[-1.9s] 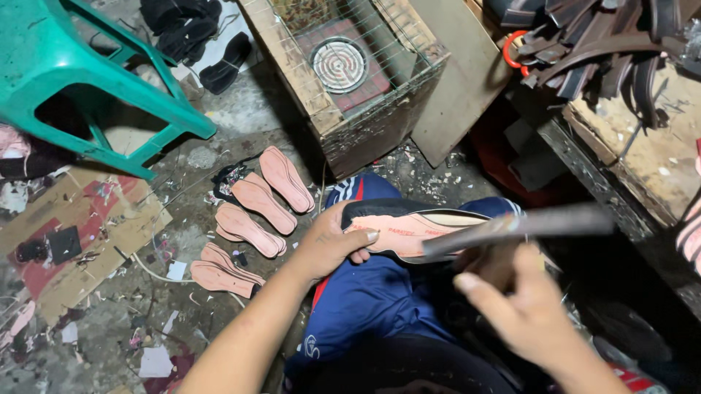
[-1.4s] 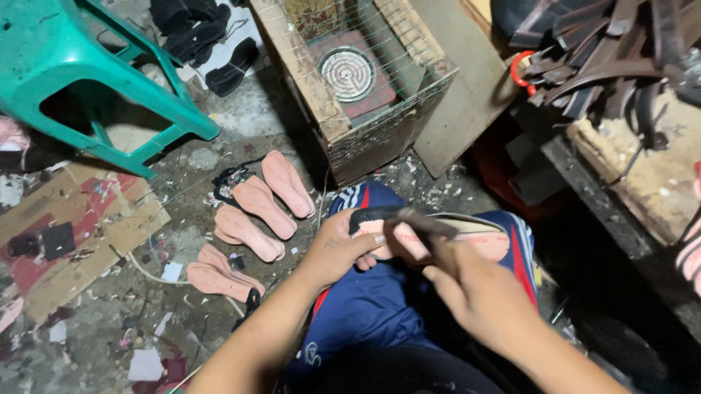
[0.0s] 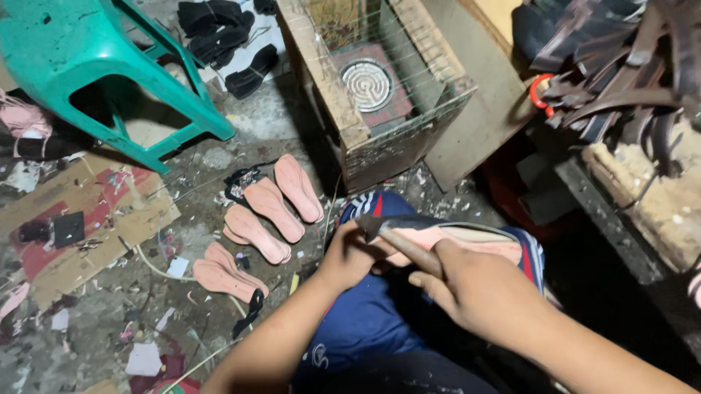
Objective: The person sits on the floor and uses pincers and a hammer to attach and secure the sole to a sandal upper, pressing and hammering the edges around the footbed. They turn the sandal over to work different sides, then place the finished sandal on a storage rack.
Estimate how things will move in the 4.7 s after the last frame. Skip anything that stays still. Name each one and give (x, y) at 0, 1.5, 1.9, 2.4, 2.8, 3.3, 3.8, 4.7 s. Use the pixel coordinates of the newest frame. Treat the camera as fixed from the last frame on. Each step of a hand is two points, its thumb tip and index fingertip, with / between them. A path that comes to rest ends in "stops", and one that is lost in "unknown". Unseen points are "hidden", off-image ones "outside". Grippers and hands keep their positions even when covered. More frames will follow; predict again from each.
black shoe on a wooden last with pink insole: (444, 241) (493, 217) (551, 268) (551, 296) (573, 287) (564, 285) (512, 299) (548, 237)
wooden-handled hammer: (416, 254) outside stops
metal pincers with grey handles: hidden (526, 369) (620, 379) (631, 343) (633, 328) (602, 313) (579, 332) (608, 278)
left hand: (389, 244)/(391, 236) (485, 166)/(501, 144) (587, 294)/(609, 244) (613, 323)/(634, 291) (631, 314)/(636, 280) (606, 297)/(626, 267) (581, 328)/(610, 296) (598, 264)/(617, 217)
right hand: (415, 284)/(437, 265) (566, 364)/(576, 326) (608, 386)/(601, 348) (660, 370)/(664, 316) (639, 327)/(643, 317) (611, 325)/(611, 317) (594, 349)/(614, 354) (628, 285)/(635, 273)

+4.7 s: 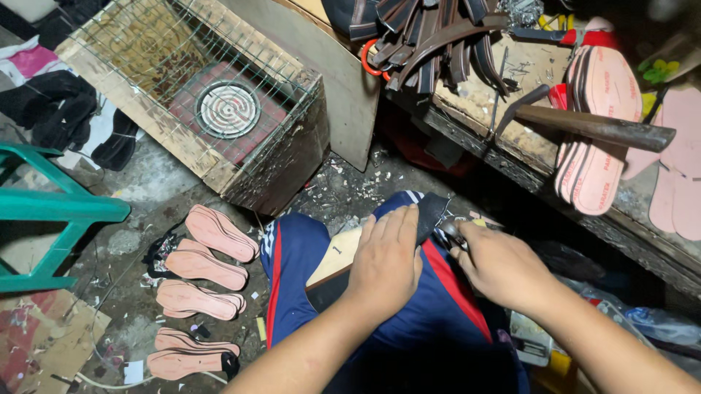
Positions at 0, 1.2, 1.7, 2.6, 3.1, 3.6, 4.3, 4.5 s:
black shoe on a wooden last with pink insole: (367, 252) (385, 282) (386, 323) (375, 321) (368, 342) (394, 280) (398, 307) (399, 279)
metal pincers with grey handles: (458, 238) (456, 254) (458, 296) (438, 309) (446, 323) (456, 283) (468, 294) (465, 272)
left hand: (418, 254)/(412, 207) (430, 275)/(428, 245) (436, 319)/(441, 284) (428, 310)/(420, 273) (422, 337)/(415, 297) (439, 280)/(437, 245) (449, 304)/(440, 272) (447, 273)/(439, 244)
right hand: (456, 254)/(462, 235) (443, 270)/(450, 263) (461, 315)/(472, 303) (441, 333)/(451, 315) (445, 339)/(457, 329) (450, 305)/(463, 283) (463, 310)/(476, 300) (453, 278)/(461, 269)

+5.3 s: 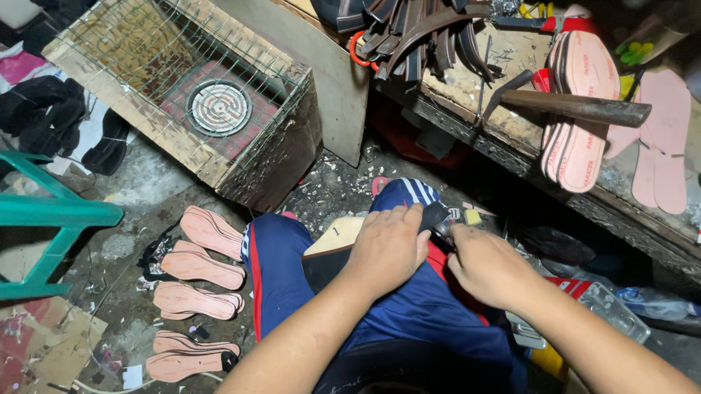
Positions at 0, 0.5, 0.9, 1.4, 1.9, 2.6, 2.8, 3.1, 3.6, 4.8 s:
black shoe on a wooden last with pink insole: (370, 247) (374, 224) (376, 242) (384, 236) (390, 236) (399, 233) (392, 216) (407, 230) (406, 219) (409, 199)
metal pincers with grey handles: (447, 235) (442, 229) (450, 231) (449, 231) (451, 231) (454, 233) (442, 217) (464, 236) (457, 231) (447, 218)
left hand: (425, 235)/(416, 209) (429, 207)/(424, 189) (437, 224)/(424, 215) (445, 218)/(431, 210) (450, 218)/(439, 207) (462, 213)/(454, 196) (451, 189)/(441, 184) (470, 216)/(460, 196) (466, 205)/(457, 187) (464, 179)/(453, 167)
right hand: (452, 254)/(458, 240) (443, 247)/(454, 223) (457, 245)/(462, 227) (457, 236)/(465, 224) (464, 238)/(469, 219) (468, 238)/(476, 225) (452, 221)/(462, 206) (484, 235)/(483, 223) (480, 225)/(478, 208) (465, 201)/(473, 192)

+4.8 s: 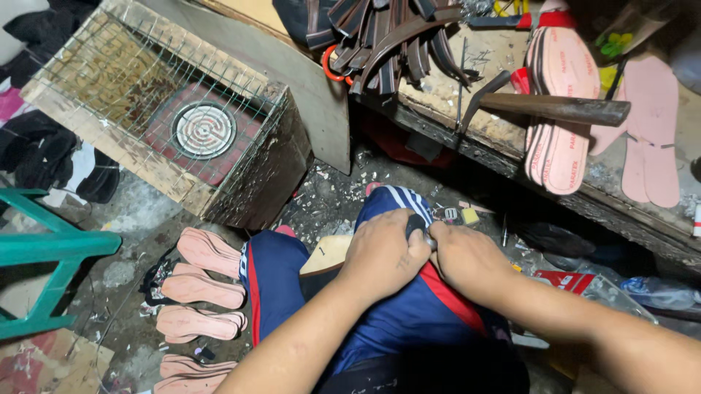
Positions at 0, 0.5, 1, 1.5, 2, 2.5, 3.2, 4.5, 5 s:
black shoe on a wooden last with pink insole: (361, 260) (371, 267) (375, 260) (382, 254) (336, 294) (335, 292) (331, 312) outside (332, 305)
wooden-handled hammer: (539, 106) (539, 106) (539, 106) (544, 107) (434, 219) (443, 219) (429, 284) (416, 292) (552, 275)
metal pincers with grey handles: (432, 241) (446, 260) (431, 315) (464, 356) stops
left hand: (418, 236)/(409, 219) (436, 257)/(425, 230) (441, 239)/(428, 227) (424, 235)/(424, 212) (296, 208)/(342, 217) (288, 207)/(340, 218) (272, 228)/(332, 239) outside/(260, 384) (389, 307)/(376, 270)
right hand: (428, 251)/(438, 238) (439, 294)/(451, 287) (434, 349)/(437, 310) (558, 136)/(580, 110) (442, 265)/(444, 247) (387, 285)/(398, 274) (365, 328)/(384, 301) (425, 371)/(411, 306) (520, 319)/(538, 274)

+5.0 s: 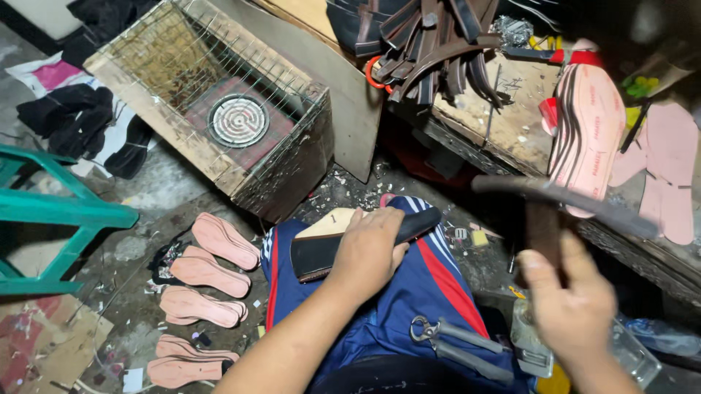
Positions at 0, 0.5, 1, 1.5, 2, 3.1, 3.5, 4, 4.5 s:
black shoe on a wooden last with pink insole: (359, 241) (374, 236) (371, 231) (356, 240) (343, 251) (361, 324) (375, 301) stops
wooden-handled hammer: (544, 232) (506, 193) (558, 133) (562, 137) stops
left hand: (407, 249)/(400, 215) (405, 254)/(406, 211) (336, 268)/(328, 220) (329, 273)/(317, 228) (312, 269)/(301, 232) (357, 314)/(363, 250) (391, 309)/(383, 241) (406, 303)/(391, 235) (395, 310)/(383, 240)
right hand: (515, 256)/(533, 225) (513, 223)/(510, 187) (519, 168)/(520, 143) (375, 217)/(374, 211) (366, 223)/(367, 220) (392, 305)/(381, 286) (394, 276)/(399, 267) (407, 267)/(405, 263) (412, 278)/(402, 264)

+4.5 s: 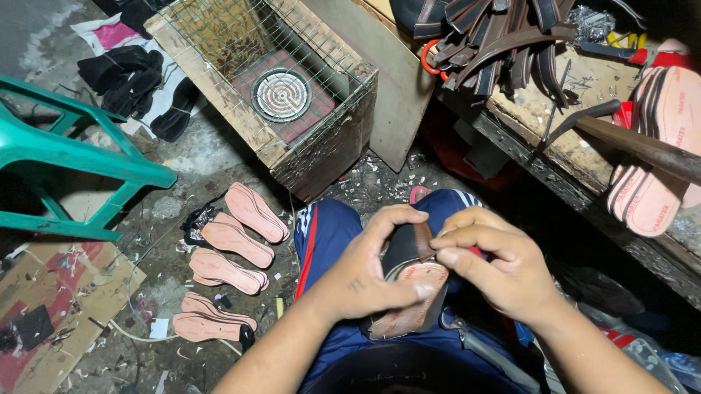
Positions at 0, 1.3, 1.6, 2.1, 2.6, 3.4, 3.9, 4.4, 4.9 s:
black shoe on a wooden last with pink insole: (410, 276) (369, 317) (379, 332) (376, 326) (336, 228) (304, 141) (303, 185) (317, 216) (340, 259)
metal pincers with grey handles: (480, 345) (441, 372) (459, 383) (463, 381) (399, 256) (338, 130) (381, 240) (391, 280) (414, 307)
left hand: (425, 287)/(420, 215) (393, 339)/(369, 270) (405, 350)/(392, 295) (408, 349)/(411, 305) (363, 243)/(341, 187) (316, 127)/(298, 80) (324, 192)/(295, 133) (335, 255)/(326, 193) (343, 300)/(352, 250)
right hand: (446, 259)/(437, 243) outside outside outside (383, 275)/(396, 251) (318, 137)/(340, 116) (378, 248)/(361, 231) (401, 276)/(368, 277) (421, 328)/(400, 319)

